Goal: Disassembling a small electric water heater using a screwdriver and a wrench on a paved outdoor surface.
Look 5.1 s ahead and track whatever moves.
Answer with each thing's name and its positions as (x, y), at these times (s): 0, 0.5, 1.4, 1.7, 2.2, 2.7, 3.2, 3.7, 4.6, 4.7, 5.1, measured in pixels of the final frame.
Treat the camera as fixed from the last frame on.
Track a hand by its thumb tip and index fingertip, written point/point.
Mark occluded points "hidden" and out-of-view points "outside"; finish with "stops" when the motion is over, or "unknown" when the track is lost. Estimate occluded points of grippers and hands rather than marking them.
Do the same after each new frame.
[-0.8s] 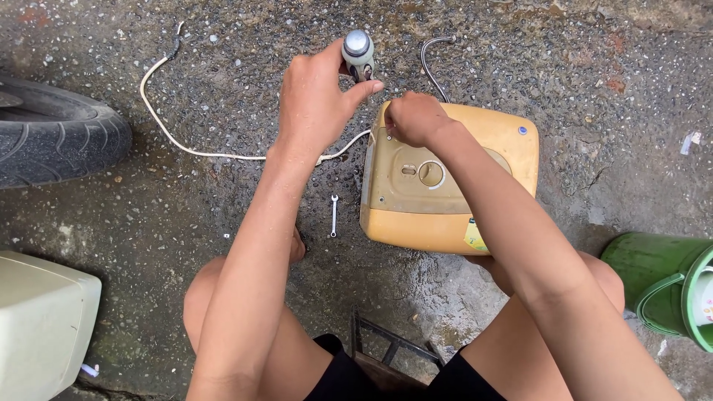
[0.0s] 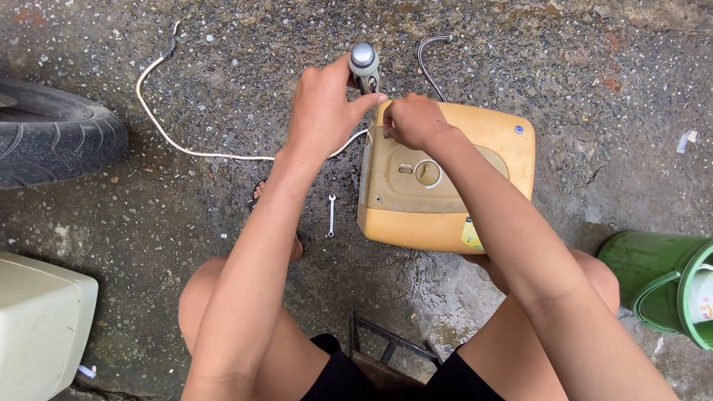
grey and blue screwdriver: (365, 74) (386, 103) (381, 104) (381, 103) (391, 107) (400, 112) (382, 91) (368, 46) (358, 52) (352, 58) (353, 92)
left hand: (385, 99)/(355, 84) (395, 123)/(379, 100) (393, 123)/(379, 102) (395, 122)/(377, 99) (391, 123)/(385, 109) (393, 129)/(388, 113) (395, 113)/(374, 96) (397, 62)/(375, 59) (357, 38)/(363, 55) (350, 42)/(358, 56) (373, 77)/(370, 93)
right hand: (393, 131)/(391, 133) (419, 136)/(416, 133) (447, 109)/(449, 111) (439, 113)/(443, 113) (386, 112)/(414, 109) (402, 130)/(411, 94) (420, 118)/(427, 102) (422, 119)/(428, 120) (517, 94)/(508, 53) (518, 93)/(510, 55) (545, 97)/(528, 111)

